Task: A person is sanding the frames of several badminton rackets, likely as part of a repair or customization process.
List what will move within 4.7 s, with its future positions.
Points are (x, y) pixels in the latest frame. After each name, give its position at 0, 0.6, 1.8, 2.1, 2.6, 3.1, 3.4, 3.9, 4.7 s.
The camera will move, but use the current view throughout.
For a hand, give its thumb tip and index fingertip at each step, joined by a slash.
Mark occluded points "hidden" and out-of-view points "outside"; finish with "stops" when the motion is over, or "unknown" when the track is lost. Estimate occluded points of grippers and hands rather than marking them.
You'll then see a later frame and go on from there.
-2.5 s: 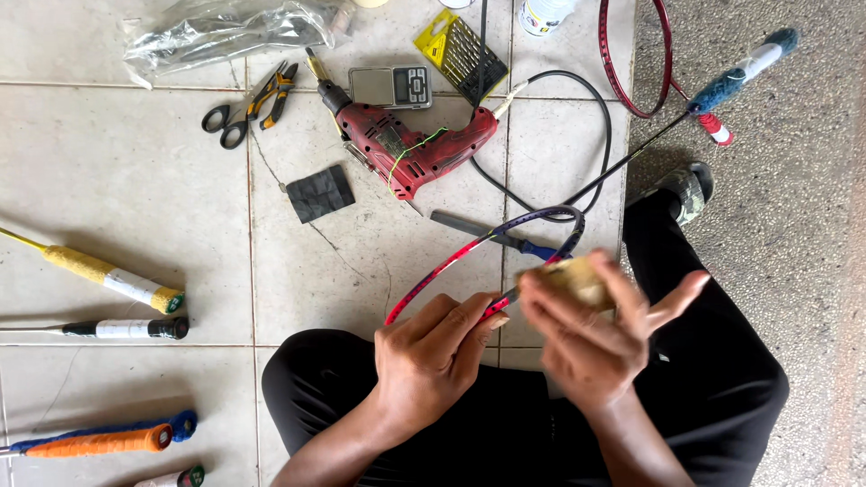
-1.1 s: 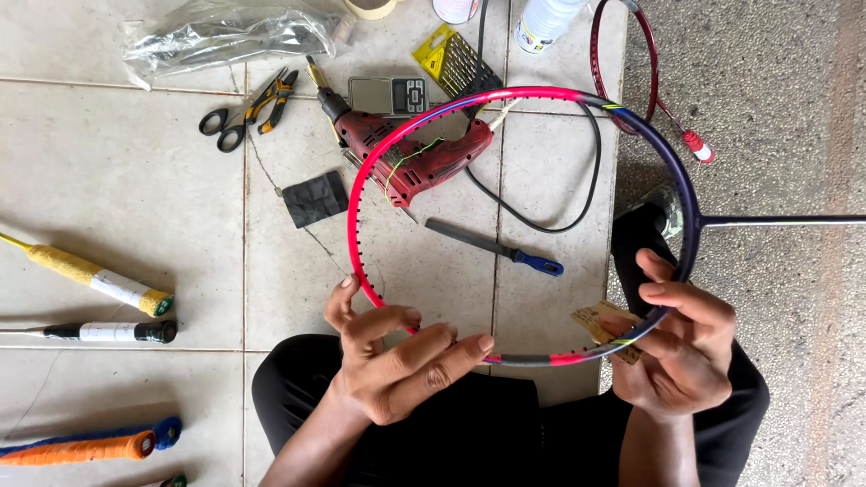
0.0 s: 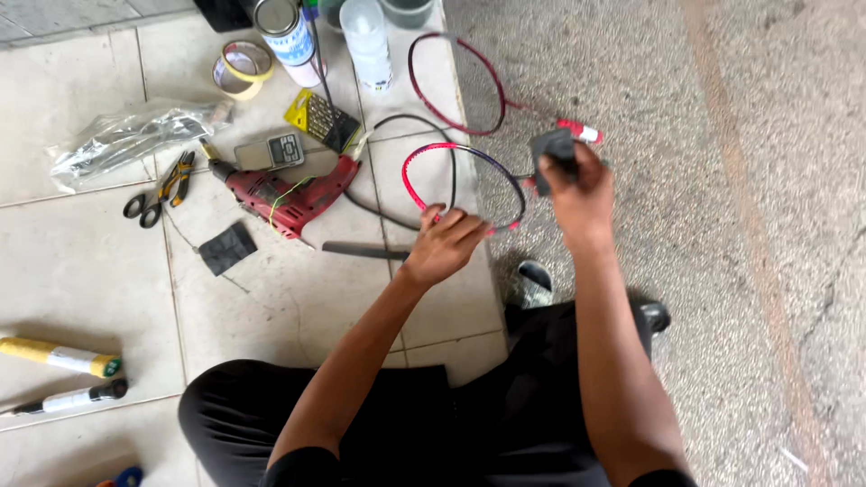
pink and navy badminton racket with blue grip: (522, 180) (515, 184) (507, 189) stops
dark red badminton racket with red grip: (505, 101) (505, 101) (584, 251) (570, 278) (532, 283) (480, 236) (485, 219) (452, 195) (410, 164)
sandpaper piece, grey with tan backing: (553, 157) (582, 119) (524, 261) (581, 339) (530, 328) (455, 249) (384, 269) (393, 256) (395, 272)
left hand: (490, 227)/(485, 229) (458, 155)/(444, 136) (365, 320)/(390, 276) (412, 355)/(424, 337) (361, 336)/(376, 325) (363, 286)/(368, 275) (352, 294)/(356, 291) (335, 298)/(340, 298) (344, 303)/(330, 299)
right hand: (542, 155)/(548, 147) (579, 117)/(585, 127) (511, 268)/(529, 269) (568, 336)/(590, 346) (528, 331)/(533, 322) (452, 251)/(461, 227) (389, 268)/(367, 279) (376, 270)/(366, 281) (383, 301)/(374, 283)

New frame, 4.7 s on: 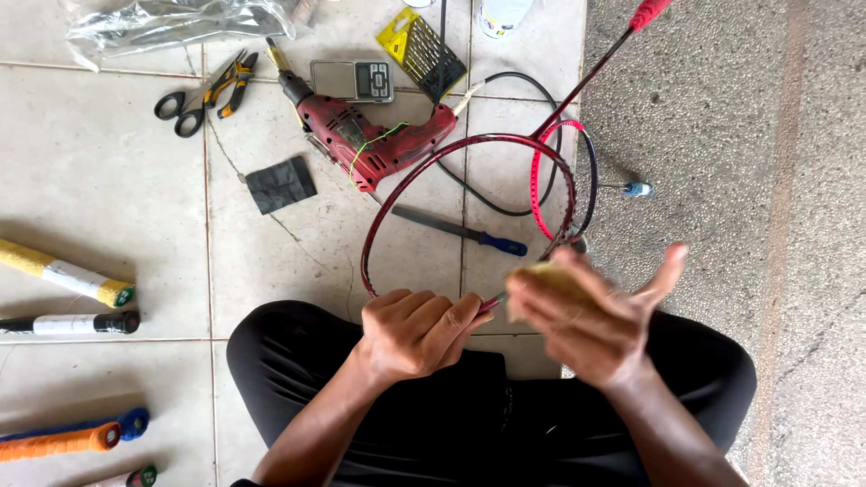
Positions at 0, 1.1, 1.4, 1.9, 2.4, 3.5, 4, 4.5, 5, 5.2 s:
dark red badminton racket with red grip: (533, 141) (609, 216) (611, 205) (569, 187) (571, 208) (558, 208) (557, 208) (558, 204) (575, 199) (568, 196)
sandpaper piece, grey with tan backing: (552, 285) (574, 255) (545, 277) (541, 290) (564, 281) (557, 281) (567, 281) (567, 281) (569, 290) (560, 297)
left hand: (490, 312)/(472, 304) (475, 296)/(489, 316) (480, 302)/(495, 316) (490, 313)/(495, 309) (487, 314)/(490, 318) (482, 314)/(484, 318) (485, 319)/(483, 324) stops
right hand: (532, 317)/(519, 291) (538, 267)/(522, 279) (550, 320)/(529, 281) (530, 309)/(512, 312) (549, 367)/(524, 300) (535, 314)/(513, 317) (550, 325)/(523, 310) (544, 323)/(522, 307) (555, 329)/(527, 313) (532, 394)/(555, 296)

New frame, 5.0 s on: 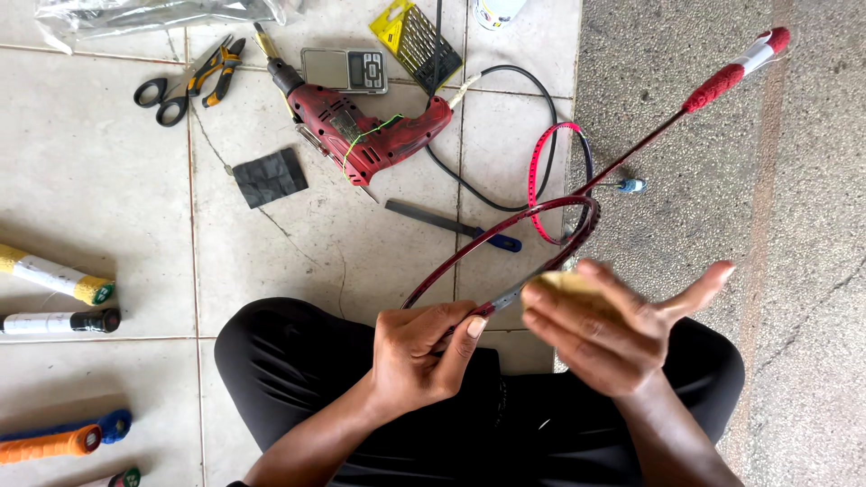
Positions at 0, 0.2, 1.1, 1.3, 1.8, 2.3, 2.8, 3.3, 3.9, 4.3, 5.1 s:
dark red badminton racket with red grip: (576, 196) (569, 192) (515, 123) (512, 125) (510, 138) (513, 161) (515, 165) (614, 240) (661, 263) (664, 273) (619, 225)
sandpaper piece, grey with tan backing: (568, 288) (558, 295) (560, 284) (576, 287) (537, 292) (532, 291) (559, 277) (586, 280) (558, 267) (568, 263) (540, 293)
left hand: (478, 320)/(481, 318) (480, 322)/(480, 318) (484, 321)/(462, 307) (481, 320)/(460, 307) (479, 320)/(466, 308) (485, 321)/(471, 307) (488, 326)/(469, 316) (480, 326)/(498, 329) (466, 286)/(455, 330) (472, 287)/(457, 333) (475, 308)/(462, 351)
right hand: (555, 327)/(525, 311) (529, 393)/(553, 294) (546, 321)/(518, 316) (565, 347)/(537, 307) (543, 348)/(510, 316) (534, 323)/(508, 329) (550, 364)/(518, 315) (535, 315)/(526, 309) (523, 372)/(515, 273) (543, 281)/(520, 283) (534, 338)/(512, 310)

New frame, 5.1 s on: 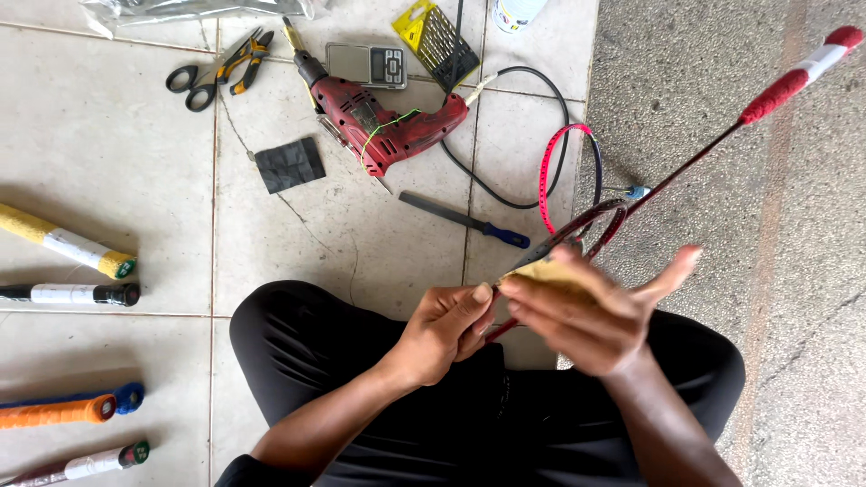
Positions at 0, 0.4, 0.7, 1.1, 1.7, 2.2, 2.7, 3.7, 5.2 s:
dark red badminton racket with red grip: (624, 215) (605, 200) (598, 187) (578, 178) (587, 172) (600, 171) (667, 102) (554, 57) (748, 66)
sandpaper piece, grey with tan backing: (547, 279) (567, 273) (560, 283) (555, 295) (624, 296) (625, 286) (620, 224) hidden (528, 260)
left hand: (483, 290)/(469, 333) (485, 296)/(464, 340) (489, 306)/(455, 338) (489, 314)/(461, 340) (466, 305)/(436, 336) (471, 317)/(451, 340) (409, 161)/(421, 133) (337, 210)/(370, 178) (420, 315)/(455, 276)
right hand: (539, 321)/(519, 295) (563, 362)/(542, 273) (551, 300)/(528, 303) (544, 326)/(522, 310) (638, 300)/(651, 285) (642, 278)/(622, 267) (640, 214)/(624, 209) (527, 239)/(518, 242) (512, 253)/(498, 271)

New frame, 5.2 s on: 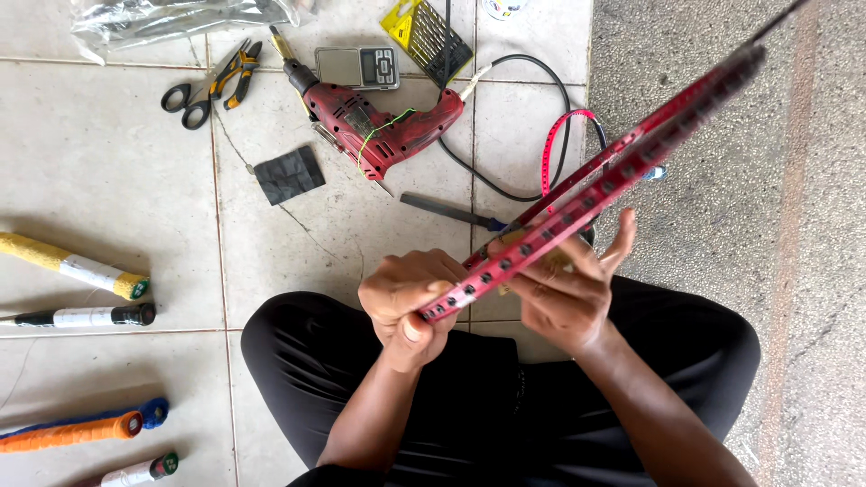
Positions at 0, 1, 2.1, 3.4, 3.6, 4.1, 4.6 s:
dark red badminton racket with red grip: (744, 51) (698, 192) (684, 196) (697, 235) (697, 261) (685, 266) (714, 270)
sandpaper piece, grey with tan backing: (530, 260) (543, 246) (546, 265) (522, 303) (535, 300) (528, 324) (512, 306)
left hand: (418, 329)/(450, 288) (560, 469)/(507, 386) (562, 473)/(507, 390) (550, 481)/(519, 435) (532, 453)/(531, 446) (540, 454)/(535, 452) outside/(495, 440)
right hand: (514, 254)/(501, 273) (534, 269)/(502, 270) (554, 263)/(558, 240) (535, 325)/(531, 332) (549, 327)/(543, 327) (542, 350)/(535, 342) (518, 313)/(514, 326)

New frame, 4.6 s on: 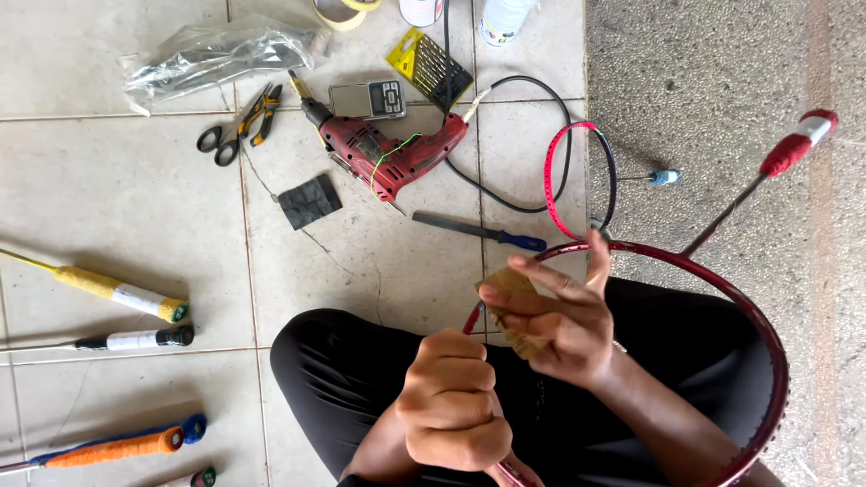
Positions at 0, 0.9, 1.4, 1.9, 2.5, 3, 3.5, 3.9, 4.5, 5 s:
dark red badminton racket with red grip: (682, 257) (713, 212) (717, 182) (713, 81) (667, 89) (583, 73) (531, 109) (553, 132) (558, 133) (543, 134)
sandpaper piece, grey with tan backing: (514, 306) (502, 295) (505, 297) (517, 284) (521, 284) (519, 298) (516, 296) (538, 282) (525, 294) (519, 316)
left hand: (513, 458)/(496, 424) (458, 435)/(455, 380) (420, 397)/(434, 365) (380, 367)/(412, 354) (355, 301)/(396, 329) (341, 281)/(375, 311) (335, 263)/(358, 293) (348, 250)/(364, 286) (352, 248)/(361, 287) (344, 249)/(355, 289)
right hand: (519, 312)/(518, 325) (513, 290)/(492, 279) (512, 300)/(494, 304) (514, 302)/(504, 309) (527, 284)/(518, 303) (520, 306)/(512, 312) (515, 301)/(509, 307) (529, 290)/(521, 299) (523, 301)/(513, 306) (531, 321)/(521, 327)

